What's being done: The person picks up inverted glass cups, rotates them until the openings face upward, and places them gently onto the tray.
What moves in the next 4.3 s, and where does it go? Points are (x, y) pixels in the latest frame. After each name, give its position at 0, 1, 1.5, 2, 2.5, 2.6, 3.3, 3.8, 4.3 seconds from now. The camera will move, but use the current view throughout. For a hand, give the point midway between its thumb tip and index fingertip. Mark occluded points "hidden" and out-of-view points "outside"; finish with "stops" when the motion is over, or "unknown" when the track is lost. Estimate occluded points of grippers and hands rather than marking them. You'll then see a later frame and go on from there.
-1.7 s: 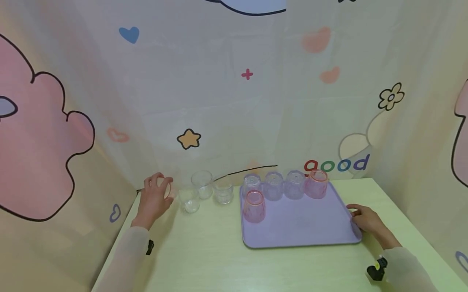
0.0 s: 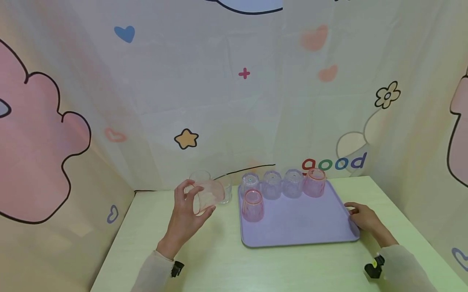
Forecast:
pink translucent glass cup: (209, 195) (225, 209) (228, 210) (233, 209) (241, 205) (242, 205) (256, 201) stops
left hand: (213, 196) (227, 206) (229, 207) (234, 205) (239, 199) (240, 198) (251, 193) stops
right hand: (344, 207) (344, 205) (326, 194) (304, 192) (283, 196) (279, 197) (268, 197) (265, 198) (263, 199)

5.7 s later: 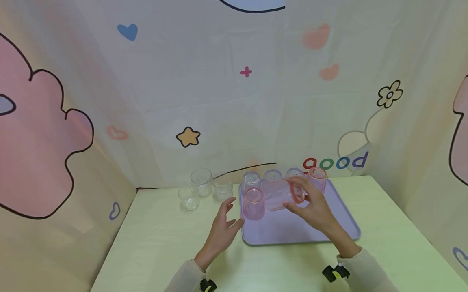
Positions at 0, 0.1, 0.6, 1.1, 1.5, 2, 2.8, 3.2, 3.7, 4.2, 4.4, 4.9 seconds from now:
pink translucent glass cup: (282, 194) (283, 194) (288, 196) (287, 199) (283, 200) (279, 202) stops
left hand: (242, 203) (242, 204) (243, 209) stops
right hand: (284, 189) (285, 189) (287, 190) (285, 191) (280, 192) (276, 193) (271, 194) (271, 194) (273, 190) (288, 190) (296, 193) (315, 200)

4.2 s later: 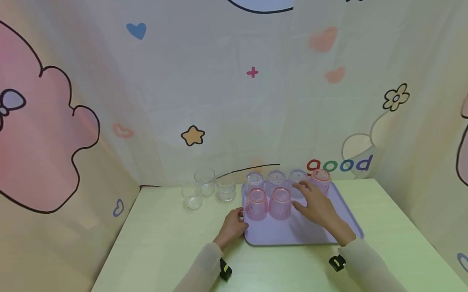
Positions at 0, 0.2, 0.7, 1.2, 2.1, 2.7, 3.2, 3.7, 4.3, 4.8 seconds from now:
left hand: (247, 212) (247, 212) (246, 212) (246, 213) (247, 212) (247, 212) (247, 212) (245, 209) (234, 197) (221, 188)
right hand: (292, 191) (300, 194) (319, 202) (335, 203) (345, 204) stops

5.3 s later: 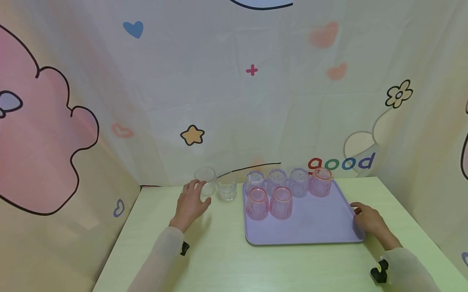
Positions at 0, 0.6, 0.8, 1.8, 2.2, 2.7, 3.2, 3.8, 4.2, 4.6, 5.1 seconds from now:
small clear glass cup: (192, 196) (192, 195) (192, 195) (193, 192) (192, 189) (191, 184) (193, 183) (203, 185) (211, 188) (219, 191) (228, 193)
left hand: (212, 187) (208, 184) (206, 184) (206, 184) (205, 183) (204, 178) (206, 177) (215, 180) (221, 182) (226, 185) (232, 185)
right hand: (350, 205) (349, 206) (349, 206) (350, 206) (349, 206) (349, 206) (349, 206) (350, 206) (349, 206) (343, 200) (321, 189)

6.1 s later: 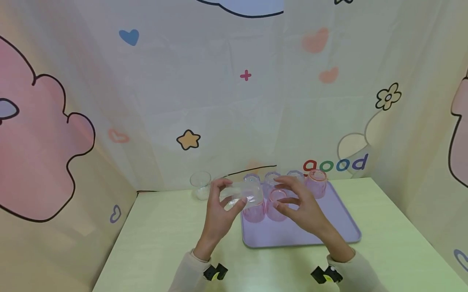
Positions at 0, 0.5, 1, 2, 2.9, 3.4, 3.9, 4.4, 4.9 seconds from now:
small clear glass cup: (244, 195) (252, 196) (255, 199) (260, 198) (286, 193) (296, 193) (305, 192) (309, 194) (310, 198)
left hand: (241, 187) (247, 189) (249, 191) (249, 189) (242, 196) (242, 202) (242, 208) (243, 212) (245, 213)
right hand: (275, 189) (265, 192) (264, 193) (269, 192) (291, 188) (297, 186) (302, 186) (304, 188) (303, 191)

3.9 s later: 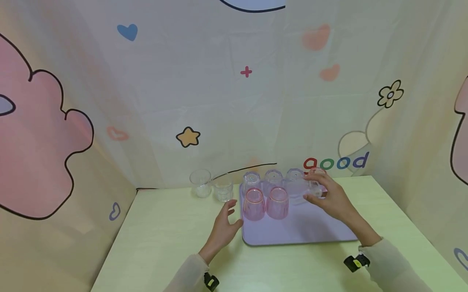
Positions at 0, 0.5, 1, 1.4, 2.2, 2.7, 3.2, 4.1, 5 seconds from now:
small clear glass cup: (306, 191) (310, 193) (310, 196) (309, 198) (305, 199) (301, 200) stops
right hand: (302, 185) (305, 186) (304, 190) (304, 191) (299, 190) (296, 191) (291, 192) (305, 186) (332, 198)

